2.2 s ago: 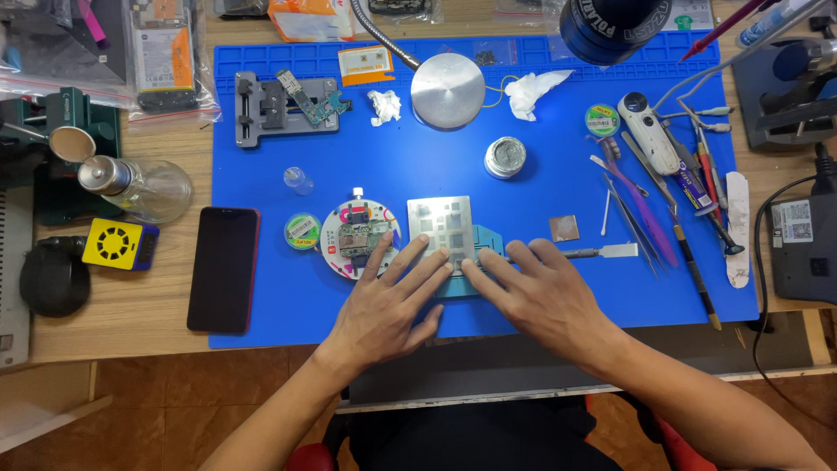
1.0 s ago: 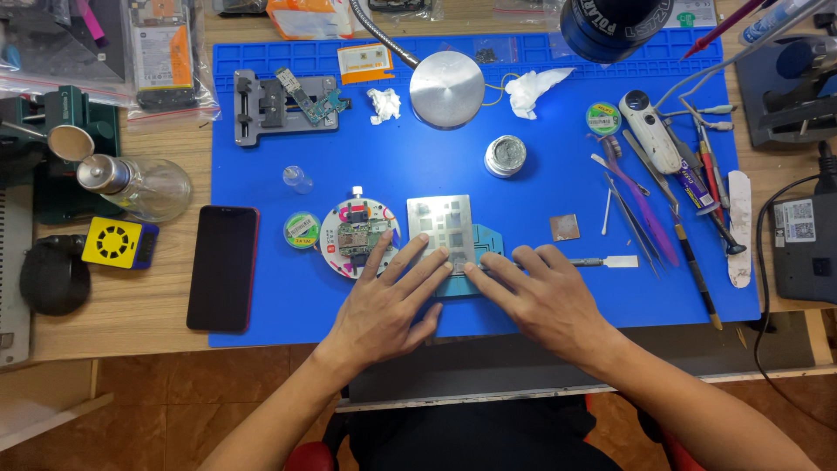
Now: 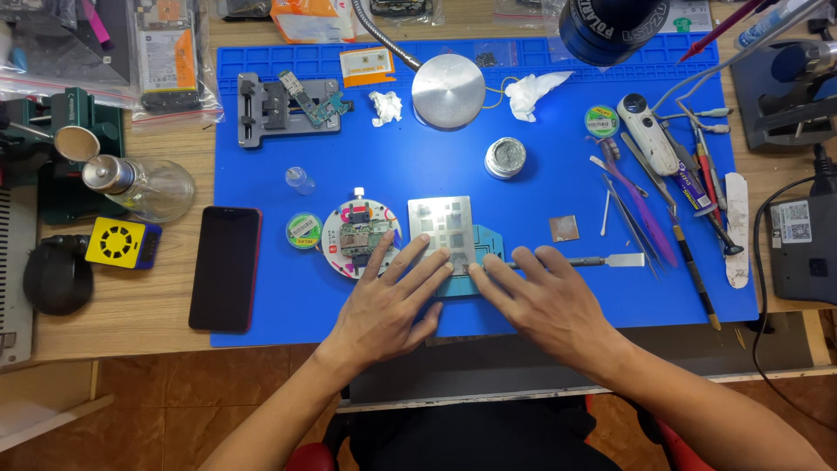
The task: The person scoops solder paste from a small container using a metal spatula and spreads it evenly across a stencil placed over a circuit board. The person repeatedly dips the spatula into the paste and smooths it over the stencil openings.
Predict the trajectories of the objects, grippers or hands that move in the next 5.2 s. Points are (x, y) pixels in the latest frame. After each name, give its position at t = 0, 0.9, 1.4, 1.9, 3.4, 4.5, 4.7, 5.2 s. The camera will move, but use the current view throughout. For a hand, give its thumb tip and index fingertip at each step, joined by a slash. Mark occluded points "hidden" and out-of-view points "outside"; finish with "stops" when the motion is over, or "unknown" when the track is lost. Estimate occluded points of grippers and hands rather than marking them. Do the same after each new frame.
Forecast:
double-ended metal spatula: (577, 262) (583, 250) (587, 247) (581, 246) (635, 302) (507, 347) (495, 344) (485, 340)
right hand: (503, 287)/(480, 274) (503, 274)/(479, 262) (509, 268)/(485, 261) (504, 271)/(479, 263) (584, 291)/(580, 259) (476, 300)/(475, 283) (467, 295)/(470, 285) (464, 288)/(468, 277)

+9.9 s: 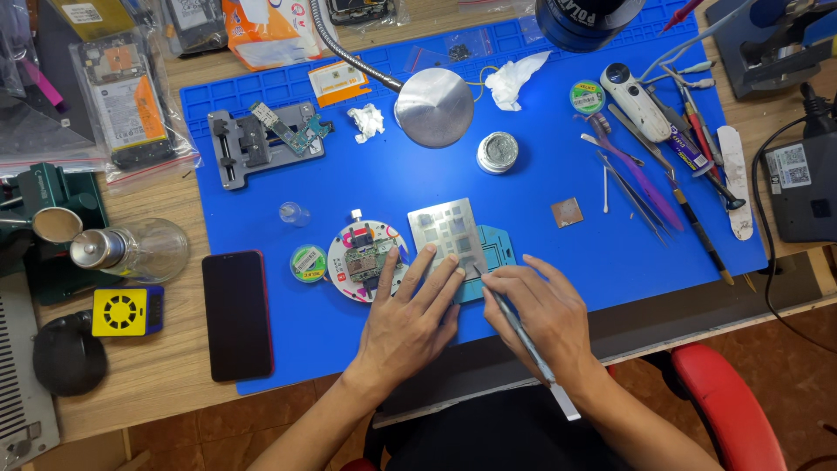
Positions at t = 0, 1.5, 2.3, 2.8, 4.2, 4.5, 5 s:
double-ended metal spatula: (526, 341) (543, 342) (535, 345) (516, 343) (514, 342) (524, 346) (526, 344)

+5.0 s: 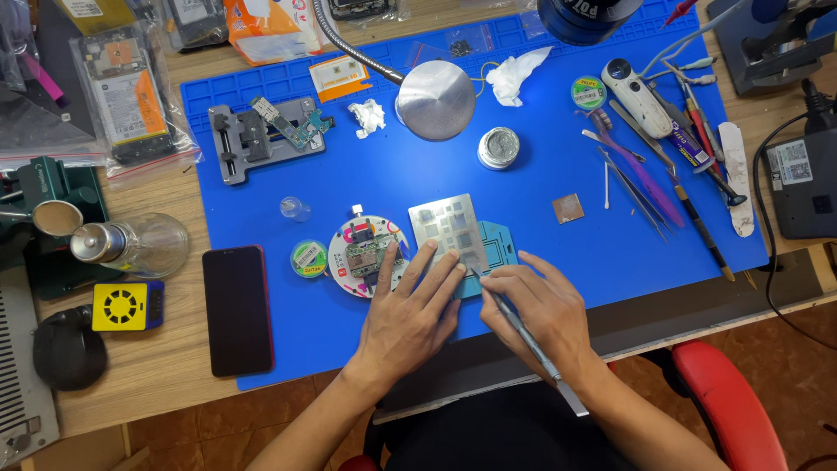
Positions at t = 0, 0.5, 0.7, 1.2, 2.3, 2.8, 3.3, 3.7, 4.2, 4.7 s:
double-ended metal spatula: (527, 339) (524, 339) (519, 337) (507, 346) (526, 340) (520, 340) (525, 342) (527, 337) (531, 336) (536, 337)

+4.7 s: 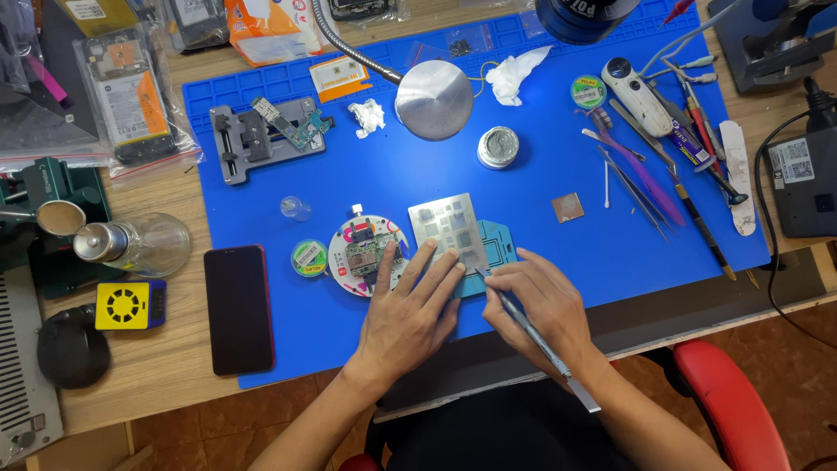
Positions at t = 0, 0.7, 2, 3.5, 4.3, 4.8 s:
double-ended metal spatula: (535, 336) (529, 338) (537, 311) (573, 246) stops
left hand: (456, 300)/(464, 266) (455, 301)/(464, 266) (456, 300)/(468, 266) (475, 313)/(475, 271) stops
right hand: (484, 288)/(487, 283) (481, 291)/(482, 285) (497, 293)/(482, 256) (500, 256)/(498, 251) stops

